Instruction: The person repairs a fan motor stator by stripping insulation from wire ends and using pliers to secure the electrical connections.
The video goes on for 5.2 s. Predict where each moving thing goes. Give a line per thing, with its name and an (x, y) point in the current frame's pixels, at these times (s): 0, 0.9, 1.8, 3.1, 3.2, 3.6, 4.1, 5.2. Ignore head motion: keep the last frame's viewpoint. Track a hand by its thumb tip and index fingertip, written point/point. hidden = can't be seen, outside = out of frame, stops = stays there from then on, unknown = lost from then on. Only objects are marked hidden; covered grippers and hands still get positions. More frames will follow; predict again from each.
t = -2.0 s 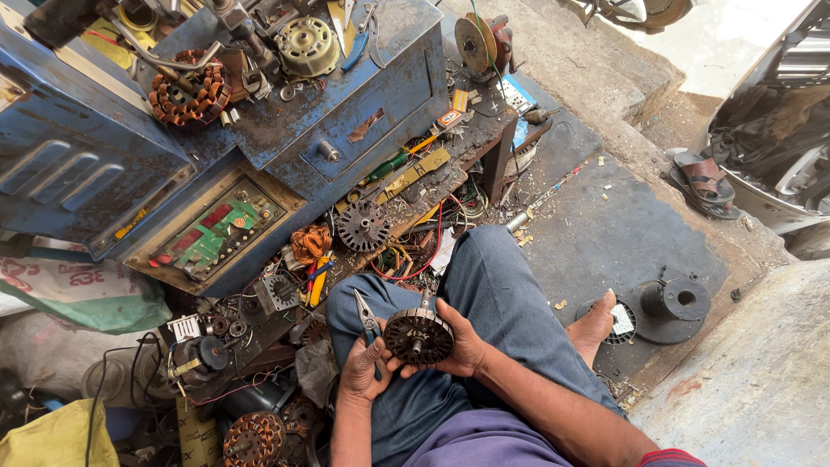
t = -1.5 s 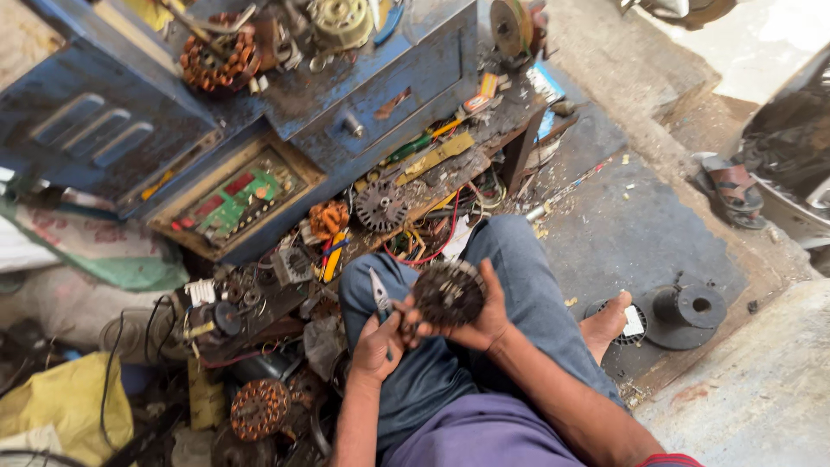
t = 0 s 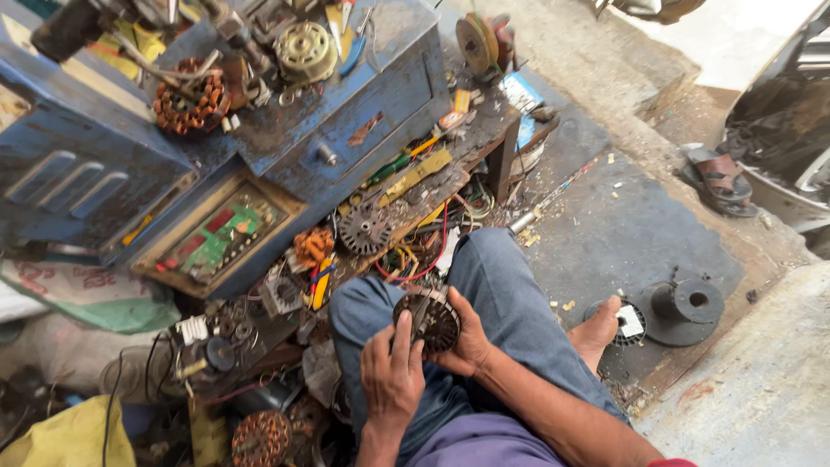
blue-handled needle-nose pliers: (414, 337) (408, 338) (352, 353) (362, 360) (362, 360) (364, 356) (363, 355) (412, 347)
left hand: (421, 344)/(403, 316) (417, 341)/(400, 323) (368, 341)/(368, 339) (364, 361)/(382, 343) (365, 361)/(382, 343) (366, 358)/(384, 341) (364, 358)/(382, 341) (414, 351)/(411, 326)

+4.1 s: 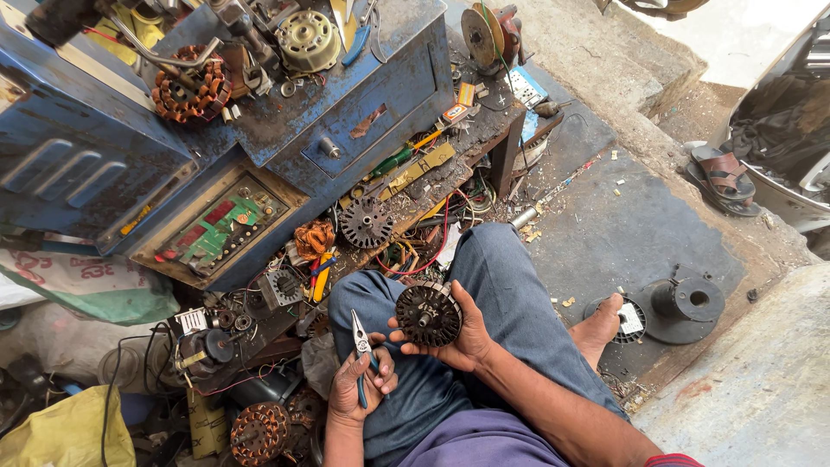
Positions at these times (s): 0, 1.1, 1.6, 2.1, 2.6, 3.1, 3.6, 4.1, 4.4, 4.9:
dark slotted fan stator with shaft: (428, 314) (428, 305) (431, 303) (429, 307) (425, 311) (426, 307) (430, 305) (436, 297) (438, 296) (431, 308)
blue-handled needle-nose pliers: (363, 352) (413, 344) (391, 351) (401, 347) (388, 341) (386, 340) (392, 354) (396, 357) (375, 355) (368, 353)
left hand: (363, 355)/(382, 337) (415, 348)/(412, 323) (400, 368)/(378, 335) (402, 360)/(391, 327) (389, 350)/(393, 325) (384, 353)/(390, 323) (396, 374)/(386, 344) (395, 370)/(391, 342) (357, 370)/(356, 344) (350, 360)/(337, 357)
right hand: (460, 278)/(404, 292) (467, 274)/(403, 296) (473, 272)/(400, 299) (473, 275)/(400, 303) (465, 277)/(406, 298) (466, 271)/(405, 295) (471, 270)/(404, 301) (480, 263)/(408, 298) (481, 264)/(409, 298) (472, 273)/(399, 308)

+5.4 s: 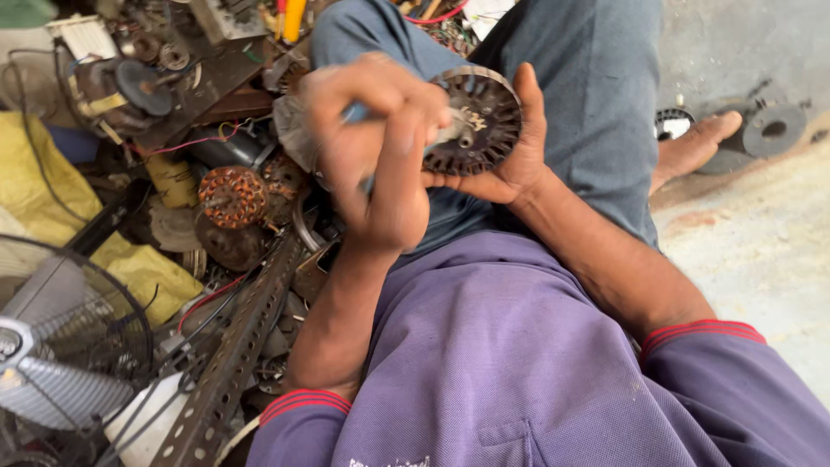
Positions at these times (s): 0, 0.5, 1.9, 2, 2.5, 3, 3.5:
dark slotted fan stator with shaft: (471, 121) (478, 114) (460, 117) (454, 122) (460, 129) (456, 120) (461, 124)
blue-handled needle-nose pliers: (402, 132) (406, 136) (393, 144) (374, 141) (395, 132) (385, 123) (398, 136)
left hand: (409, 115)/(385, 102) (442, 115)/(416, 107) (422, 124)/(406, 113) (406, 115)/(388, 102) (435, 121)/(423, 123) (417, 122)/(404, 110) (428, 127)/(406, 111)
right hand: (541, 59)/(441, 92) (528, 57)/(443, 80) (510, 60)/(421, 87) (506, 60)/(417, 91) (500, 71)/(414, 101) (492, 64)/(415, 95) (491, 65)/(419, 94)

